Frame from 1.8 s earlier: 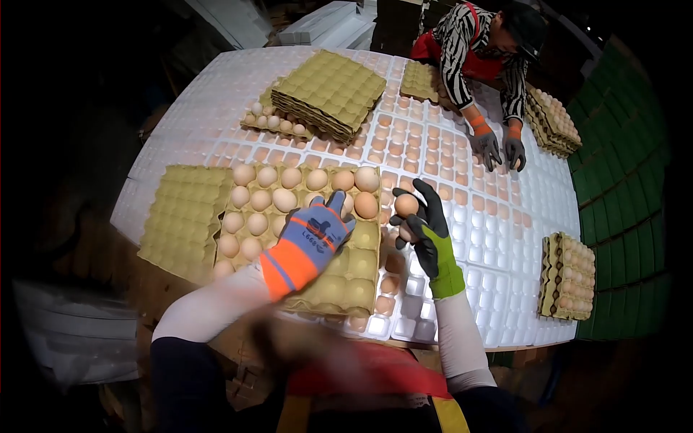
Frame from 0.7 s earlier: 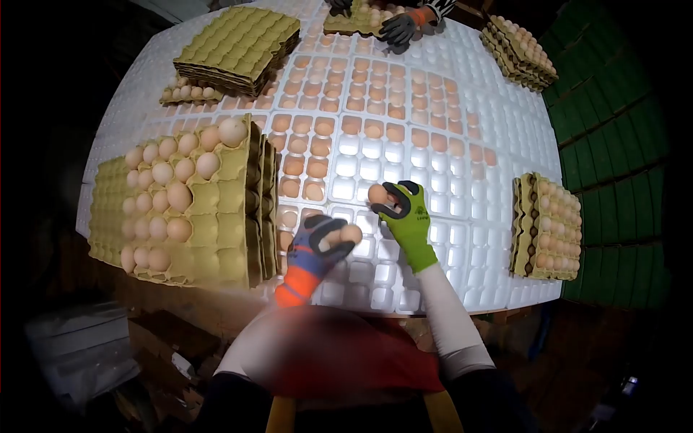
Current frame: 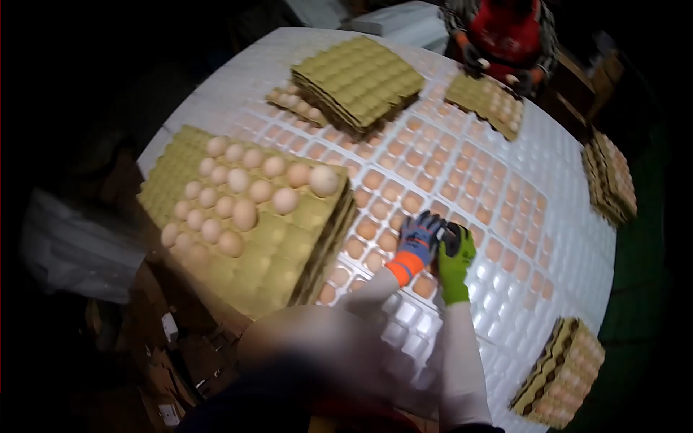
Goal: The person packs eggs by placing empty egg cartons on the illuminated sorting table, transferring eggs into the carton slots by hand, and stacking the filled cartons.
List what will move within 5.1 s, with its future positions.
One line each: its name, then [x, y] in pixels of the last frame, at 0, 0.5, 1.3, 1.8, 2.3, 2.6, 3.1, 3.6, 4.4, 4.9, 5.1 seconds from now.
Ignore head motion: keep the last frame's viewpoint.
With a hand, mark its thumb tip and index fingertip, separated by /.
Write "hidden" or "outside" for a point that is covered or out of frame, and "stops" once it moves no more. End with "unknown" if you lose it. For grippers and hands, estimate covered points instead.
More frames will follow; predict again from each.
large pale egg: [323, 180] [319, 180] [289, 214] [217, 245] [266, 303] stops
brown egg: [298, 174] [298, 174] [298, 174] [298, 174] [297, 174] [305, 169] [257, 190] [284, 164] [423, 301] [408, 316] hidden
handful of eggs: hidden hidden hidden hidden hidden [247, 191] [151, 177] [250, 151] [212, 352] [358, 316] [359, 338]
left hand: [434, 239]/[441, 220] [279, 227]/[290, 207] [267, 236]/[272, 191] [209, 267]/[201, 227] [230, 268]/[235, 235] [240, 222]/[246, 205] [149, 173]/[169, 158] [246, 159]/[252, 138] [246, 382]/[260, 364] [365, 336]/[372, 321] [362, 352]/[368, 337]
right hand: [446, 239]/[451, 226] [318, 183]/[328, 147] [273, 234]/[297, 190] [309, 233]/[322, 205] [293, 192]/[305, 159] [285, 163]/[306, 139] [254, 195]/[261, 172] [277, 170]/[286, 145] [414, 307]/[428, 293] [400, 324]/[405, 306] [387, 333]/[386, 321]

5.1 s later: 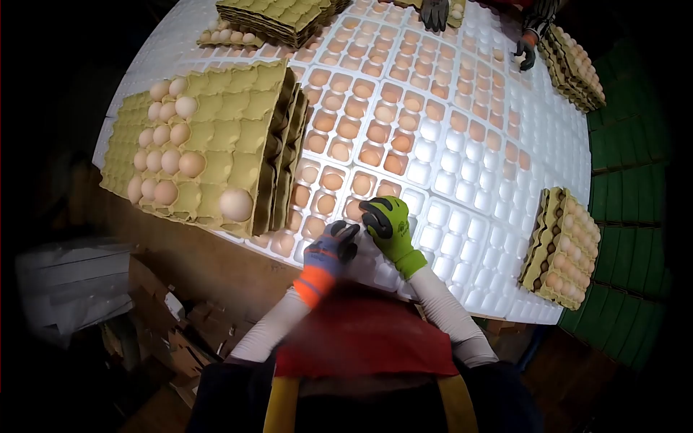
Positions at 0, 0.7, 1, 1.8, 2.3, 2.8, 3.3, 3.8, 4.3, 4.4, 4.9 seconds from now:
brown egg: [192, 165] [192, 165] [185, 156] [144, 155] [179, 159] [241, 169] [401, 233] [362, 265] hidden hidden hidden
handful of eggs: hidden [137, 196] [134, 196] [117, 198] [107, 209] [127, 164] [120, 202] [304, 253] [390, 255] hidden hidden
left hand: [352, 245]/[354, 227] [157, 224]/[143, 203] [162, 207]/[164, 192] [125, 197]/[124, 180] [114, 214]/[115, 190] [139, 165]/[135, 153] [122, 214]/[123, 187] [305, 262]/[300, 244] [399, 264]/[407, 246] [412, 255]/[423, 238] [300, 277]/[319, 258]
right hand: [372, 218]/[366, 203] [204, 148]/[201, 133] [171, 177]/[174, 151] [129, 180]/[129, 162] [138, 197]/[142, 175] [205, 140]/[225, 130] [400, 236]/[406, 225] [364, 276]/[361, 257] [441, 262]/[444, 251] [452, 263]/[456, 251] [357, 194]/[351, 180]

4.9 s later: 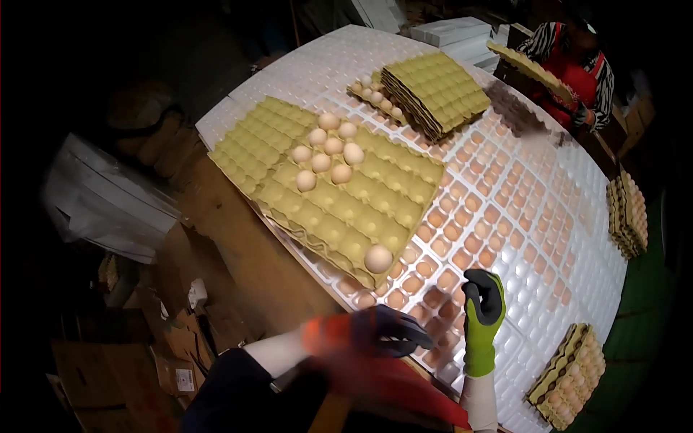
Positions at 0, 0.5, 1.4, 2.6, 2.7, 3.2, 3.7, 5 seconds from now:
light brown egg: [341, 173] [368, 159] [316, 157] [455, 372] [458, 372] [467, 372] hidden hidden
pale egg: [306, 181] [294, 175] [281, 129] [473, 321] [480, 306] [493, 323] [493, 283] hidden
large tan egg: [348, 130] [348, 130] [348, 130] hidden hidden hidden hidden [326, 155]
pale egg: [328, 121] [328, 121] [328, 121] [328, 121] [328, 121] hidden hidden [350, 120]
left hand: [400, 332]/[421, 322] [291, 172]/[290, 162] [282, 131]/[293, 116] [463, 326]/[476, 308] [472, 314]/[482, 302] [491, 328]/[500, 316] [488, 290]/[502, 280] [306, 156]/[320, 130]
right hand: [468, 287]/[468, 276] [360, 160]/[371, 145] [308, 159]/[318, 145] [447, 376]/[460, 363] [453, 373]/[466, 360] [490, 349]/[495, 341] [458, 374]/[463, 367] [344, 123]/[357, 116]

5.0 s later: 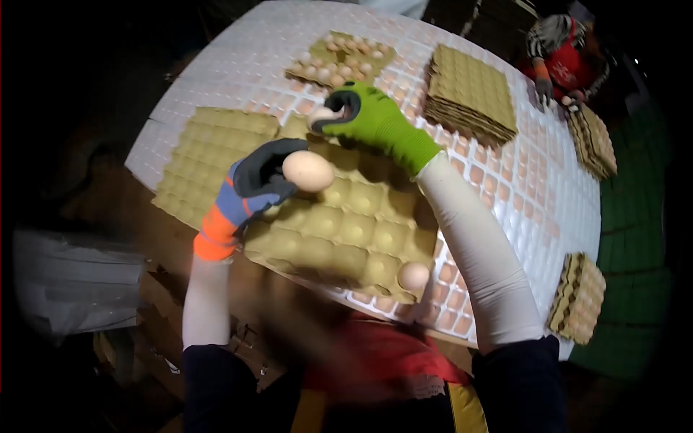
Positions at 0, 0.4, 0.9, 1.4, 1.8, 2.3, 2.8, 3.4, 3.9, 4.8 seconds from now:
large tan egg: [309, 171] [382, 235] [407, 277] [396, 237] stops
pale egg: [324, 117] [524, 259] [500, 335] hidden hidden hidden hidden hidden hidden hidden
handful of eggs: hidden hidden hidden hidden hidden hidden hidden [599, 322] [599, 317] [565, 259]
handful of eggs: hidden hidden hidden hidden hidden hidden hidden [576, 307] [583, 296] [524, 228]
left hand: [299, 191]/[302, 147] [390, 251]/[405, 222] [472, 291]/[493, 268] [490, 331]/[503, 316] [397, 273]/[401, 252] [229, 207]/[225, 189] [294, 233]/[287, 205] [567, 326]/[575, 314] [574, 314]/[582, 302] [529, 237]/[528, 222]
right hand: [326, 128]/[335, 112] [530, 262]/[525, 250] [500, 334]/[509, 323] [498, 325]/[502, 318] [489, 310]/[495, 294] [423, 261]/[425, 241] [534, 300]/[544, 284] [591, 327]/[599, 313] [602, 318]/[600, 305] [567, 264]/[567, 248]

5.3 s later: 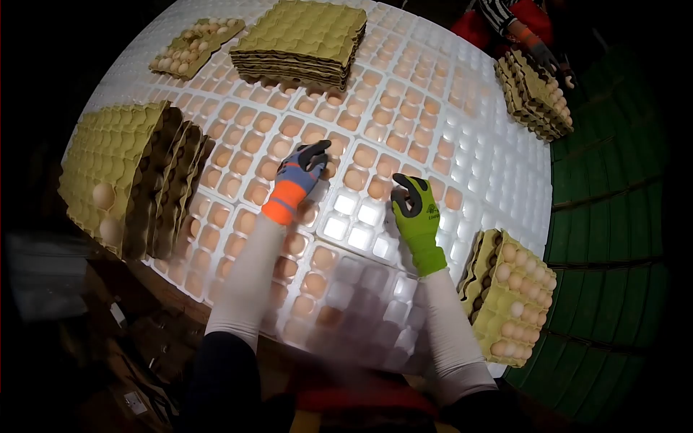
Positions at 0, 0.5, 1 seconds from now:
light brown egg: [515, 280] [515, 280] [535, 288]
left hand: [321, 164]/[327, 145] [321, 189]/[337, 172] [503, 282]/[516, 269]
right hand: [390, 198]/[393, 180] [413, 287]/[420, 274] [581, 310]/[573, 285]

